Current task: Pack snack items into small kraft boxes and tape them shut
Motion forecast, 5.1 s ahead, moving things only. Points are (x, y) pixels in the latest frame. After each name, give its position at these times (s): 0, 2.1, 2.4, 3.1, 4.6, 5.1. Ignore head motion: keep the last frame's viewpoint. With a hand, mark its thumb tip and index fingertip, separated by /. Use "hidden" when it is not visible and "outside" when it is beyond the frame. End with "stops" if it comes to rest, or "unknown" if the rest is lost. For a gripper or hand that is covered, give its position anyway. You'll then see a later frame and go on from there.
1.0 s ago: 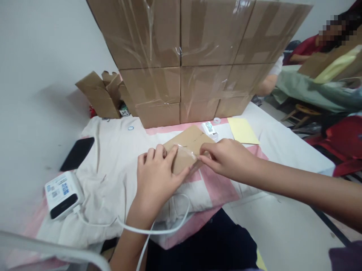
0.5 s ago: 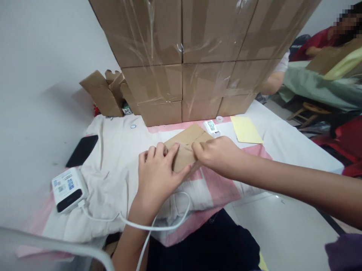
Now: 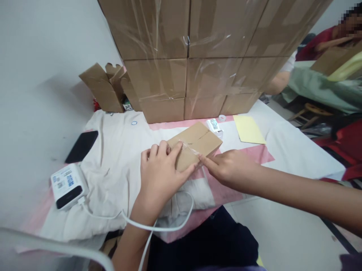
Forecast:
small kraft box: (192, 147) (276, 101) (277, 103) (277, 103) hidden hidden
small kraft box: (105, 90) (105, 90) (105, 90) (105, 90) (39, 95) (207, 154)
right hand: (215, 163)/(199, 157) (275, 107)/(310, 103) (269, 125)/(294, 117) (152, 134)/(149, 133) (56, 139)/(64, 130) (198, 190)/(201, 189)

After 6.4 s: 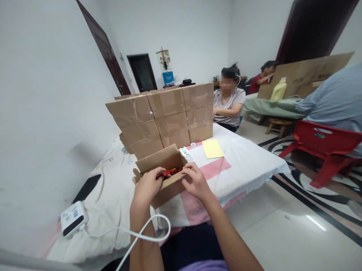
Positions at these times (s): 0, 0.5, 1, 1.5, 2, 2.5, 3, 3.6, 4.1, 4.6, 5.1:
small kraft box: (163, 177) (164, 177) (166, 177) (165, 172) (162, 175) (155, 177) (155, 177) (154, 179) stops
red snack packet: (169, 173) (164, 165) (165, 173) hidden hidden hidden hidden hidden hidden hidden hidden
left hand: (160, 176)/(166, 172) (144, 175)/(148, 161) (147, 175)/(152, 174) (149, 178)/(140, 159) (143, 178)/(138, 162) (167, 172)/(164, 166) (168, 183)/(163, 164) (168, 182)/(164, 164) (166, 182)/(163, 163) (163, 179)/(161, 165) (163, 179)/(161, 165)
right hand: (184, 177)/(180, 174) (183, 176)/(180, 174) (179, 177)/(181, 165) (177, 163)/(182, 143) (175, 162)/(177, 145) (173, 161)/(170, 163) (185, 151)/(188, 151) (186, 149)/(187, 149) (188, 150)/(188, 152) (187, 148)/(187, 152) (187, 147)/(185, 153)

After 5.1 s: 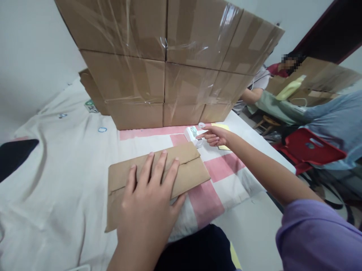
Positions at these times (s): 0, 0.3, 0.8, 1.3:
right hand: (200, 129)/(196, 137) (198, 131)/(195, 136) (199, 135)/(201, 136) (199, 135)/(205, 137)

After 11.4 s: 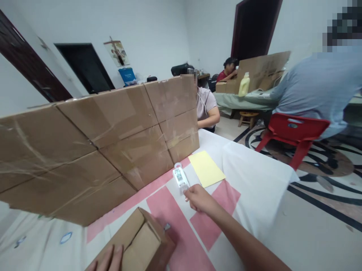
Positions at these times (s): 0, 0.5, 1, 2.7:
right hand: (185, 192)/(186, 200) (187, 197)/(186, 201) (188, 200)/(185, 202) (187, 192)/(188, 199)

